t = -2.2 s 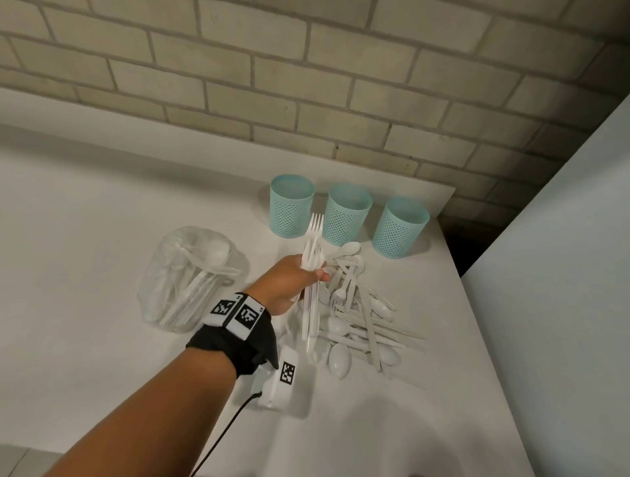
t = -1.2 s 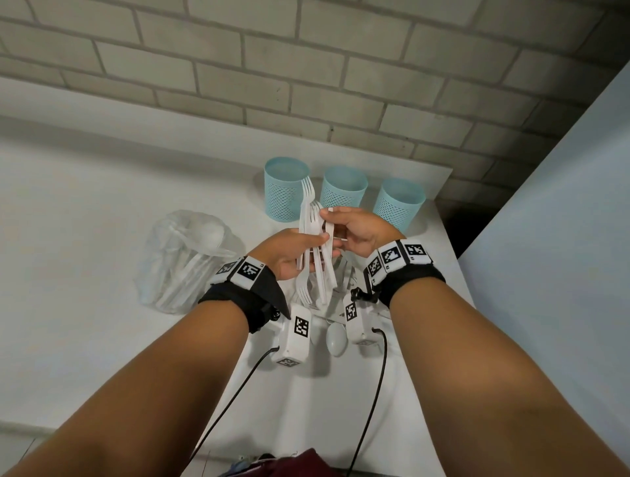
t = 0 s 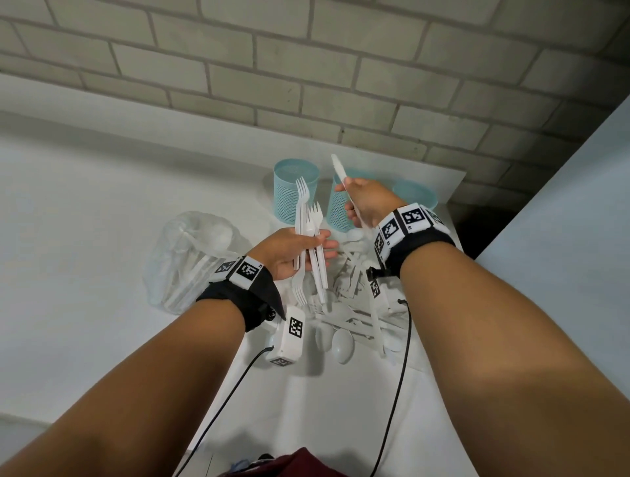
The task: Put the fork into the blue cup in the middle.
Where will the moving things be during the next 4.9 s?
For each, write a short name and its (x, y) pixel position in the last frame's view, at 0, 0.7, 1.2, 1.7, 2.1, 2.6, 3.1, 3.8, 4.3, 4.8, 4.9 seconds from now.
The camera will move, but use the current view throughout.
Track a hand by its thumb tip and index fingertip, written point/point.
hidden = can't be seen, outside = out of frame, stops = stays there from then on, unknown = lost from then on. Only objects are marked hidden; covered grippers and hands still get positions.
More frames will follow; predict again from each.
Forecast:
bunch of white plastic forks: (309, 239) (295, 234) (310, 243) (320, 255) (322, 250) (324, 247) (335, 239) (365, 227) (354, 224) (363, 245) (362, 247)
white plastic knife: (349, 192) (316, 176) stops
left hand: (324, 239)/(331, 237) (312, 230)/(317, 228) (325, 240)/(331, 239) (336, 245)/(343, 245) (335, 240)/(341, 240) (336, 226)/(347, 241) (334, 224)/(346, 235) (342, 221)/(347, 235) (339, 232)/(348, 239) (290, 198)/(302, 193) (287, 197)/(299, 193)
right hand: (348, 180)/(337, 191) (325, 151)/(321, 142) (292, 186)/(318, 198) (349, 179)/(346, 187) (336, 195)/(338, 209) (344, 201)/(347, 221) (356, 209)/(355, 220) (337, 207)/(352, 223) (344, 222)/(347, 225) (351, 230)/(351, 235) (339, 229)/(347, 240)

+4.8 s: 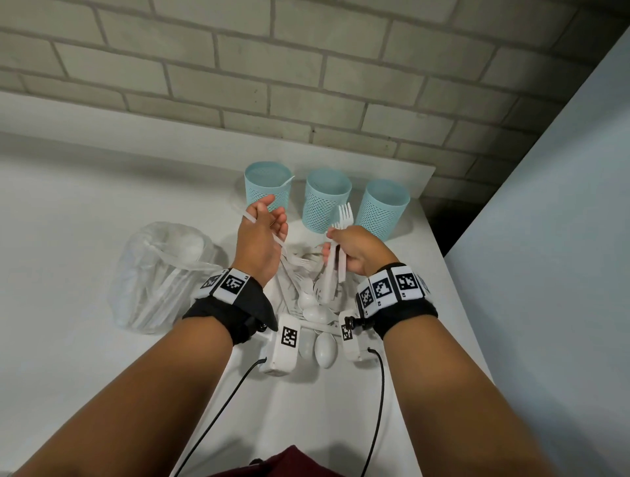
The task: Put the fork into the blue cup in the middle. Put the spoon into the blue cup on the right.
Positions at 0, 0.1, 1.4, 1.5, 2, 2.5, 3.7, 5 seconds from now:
bunch of white plastic forks: (340, 246) (339, 248) (315, 214) (311, 215) (311, 221) (347, 162) (333, 180) (333, 180)
pile of white plastic cutlery: (315, 305) (315, 305) (315, 305) (315, 305) (315, 305) (315, 305) (318, 287) (318, 300)
left hand: (262, 203)/(274, 197) (259, 203)/(271, 197) (295, 234)/(313, 242) (297, 234)/(310, 238) (291, 234)/(302, 239) (298, 229)/(307, 237) (297, 268)/(266, 252) (303, 271)/(280, 260)
right hand: (327, 232)/(327, 237) (315, 231)/(324, 242) (298, 204)/(300, 193) (294, 204)/(299, 188) (302, 205)/(305, 192) (336, 154)/(337, 152) (354, 146)/(350, 161) (325, 274)/(321, 267)

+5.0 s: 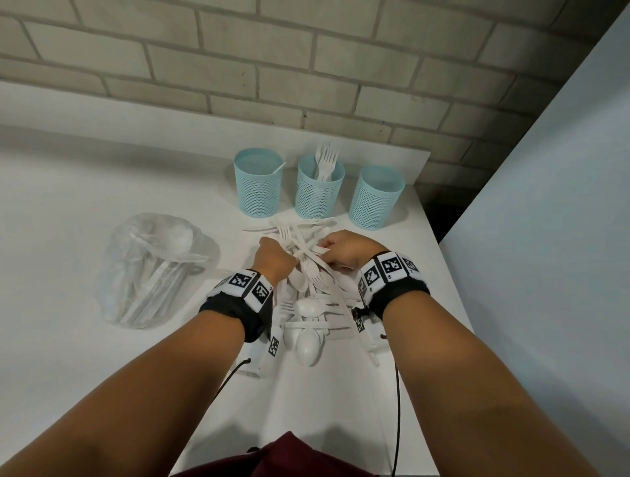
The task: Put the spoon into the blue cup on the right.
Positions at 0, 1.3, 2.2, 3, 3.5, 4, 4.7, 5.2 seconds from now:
handful of white plastic cutlery, mostly forks: (287, 246) (275, 209) (294, 194) (292, 208) (293, 236) (289, 233) (287, 236) (284, 245)
pair of white plastic knives: hidden (298, 165) (310, 151) (315, 182) (291, 183) (336, 174) (309, 189) (291, 188)
white plastic spoon: hidden (286, 227) (302, 223) (299, 227) (304, 228) (296, 228) (297, 234) (294, 234)
pile of white plastic cutlery: (312, 290) (313, 304) stops
left hand: (297, 260)/(273, 250) (281, 200)/(288, 195) (307, 190)/(319, 191) (299, 200)/(308, 202) (305, 207)/(312, 209) (298, 209)/(303, 210) (300, 215)/(304, 215) (298, 216)/(300, 219)
right hand: (319, 263)/(315, 256) (306, 200)/(306, 185) (307, 176)/(302, 172) (315, 205)/(303, 196) (307, 208)/(293, 200) (342, 190)/(325, 194) (293, 203)/(298, 217) (297, 199)/(302, 220)

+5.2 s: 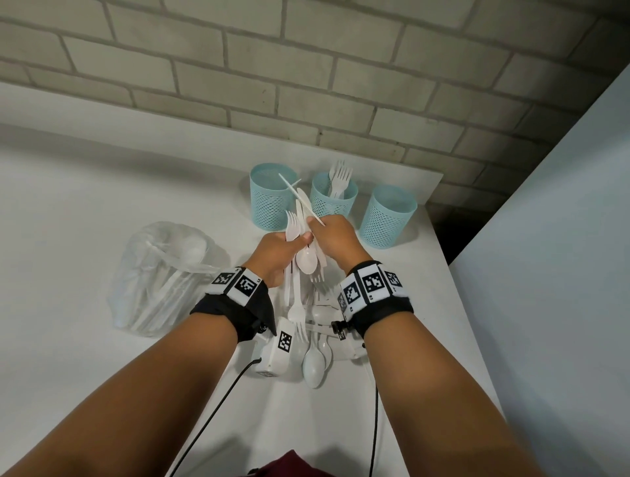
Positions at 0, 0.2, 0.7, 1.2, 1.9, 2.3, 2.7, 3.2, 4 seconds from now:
handful of white plastic cutlery, mostly forks: (294, 261) (286, 255) (258, 247) (260, 248) (280, 255) (288, 256) (289, 258) (298, 260) (298, 252)
pair of white plastic knives: (305, 205) (317, 189) (307, 123) (291, 179) stops
white plastic spoon: (305, 250) (296, 246) (265, 236) (269, 239) (289, 240) (296, 240) (305, 261) (430, 168) (408, 202)
left hand: (310, 233)/(312, 236) (301, 230)/(306, 235) (266, 218)/(272, 227) (270, 222)/(275, 229) (290, 224)/(298, 228) (291, 224)/(302, 228) (273, 228)/(287, 233) (289, 230)/(299, 233) (285, 220)/(294, 220)
right hand: (310, 215)/(314, 237) (319, 199)/(310, 214) (300, 139)/(291, 126) (283, 148)/(288, 132) (290, 240)/(306, 252) (299, 259)/(305, 255) (322, 278)/(327, 277) (454, 157)/(451, 157) (318, 241)/(326, 247)

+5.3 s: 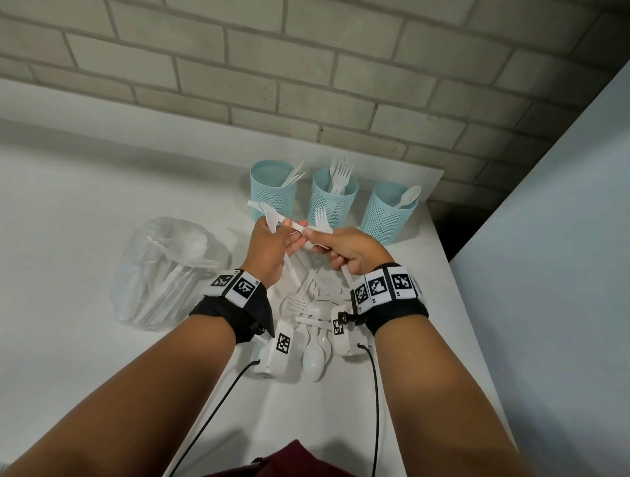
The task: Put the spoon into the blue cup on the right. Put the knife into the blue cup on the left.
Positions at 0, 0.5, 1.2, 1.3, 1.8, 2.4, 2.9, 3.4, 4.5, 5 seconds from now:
handful of white plastic cutlery, mostly forks: (293, 234) (331, 209) (314, 235) (317, 226) (314, 212) (368, 148) (340, 177) stops
handful of white plastic spoons and other cutlery: hidden hidden hidden hidden hidden hidden hidden (328, 246) (330, 277) (333, 276)
left hand: (289, 216)/(292, 209) (294, 219)/(305, 220) (300, 233)/(311, 235) (305, 231)/(315, 233) (294, 228)/(312, 233) (294, 230)/(301, 228) (312, 252)/(303, 231) (302, 256)/(308, 235) (300, 274)/(301, 267) (299, 283)/(303, 273)
right hand: (302, 228)/(310, 244) (341, 200)/(333, 203) (296, 222)/(302, 225) (305, 218)/(307, 222) (304, 201)/(304, 193) (357, 141)/(354, 144) (335, 160)/(347, 146) (348, 233)/(339, 235) (363, 282)/(368, 282) (360, 291)/(359, 280)

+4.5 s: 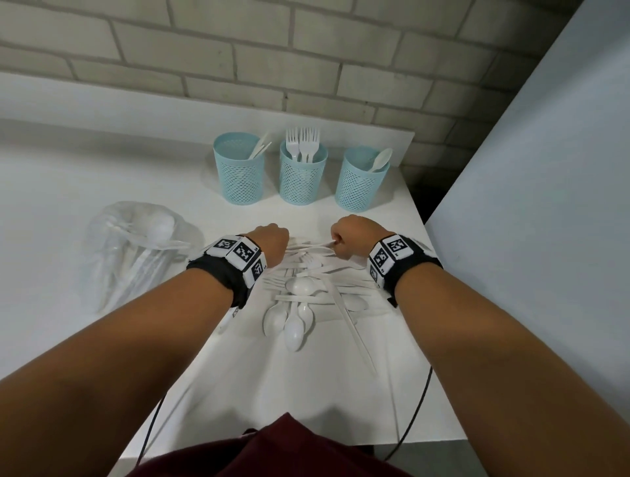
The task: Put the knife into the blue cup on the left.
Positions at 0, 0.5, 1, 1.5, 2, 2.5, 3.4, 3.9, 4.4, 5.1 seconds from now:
handful of white plastic spoons and other cutlery: (307, 248) (310, 247) (307, 245) (302, 235) (272, 205) (273, 202) (275, 201) (272, 197) (275, 203) (278, 198)
white plastic knife: hidden hidden (327, 254) (328, 238) (325, 195) (322, 210) (313, 201) (313, 205) (308, 207) (313, 207)
left hand: (277, 248)/(278, 241) (276, 256)/(280, 247) (286, 249)/(276, 249) (291, 243)/(282, 247) (280, 214)/(285, 207) (285, 206)/(290, 215) (286, 195)/(294, 203) (282, 194)/(292, 198) (284, 197)/(292, 204) (280, 193)/(293, 196)
right hand: (340, 250)/(345, 249) (338, 259)/(336, 249) (334, 269)/(345, 252) (336, 248)/(343, 239) (336, 186)/(341, 166) (330, 173)/(325, 184) (309, 151)/(299, 159) (283, 175)/(294, 176) (275, 182)/(283, 183) (286, 177)/(286, 173)

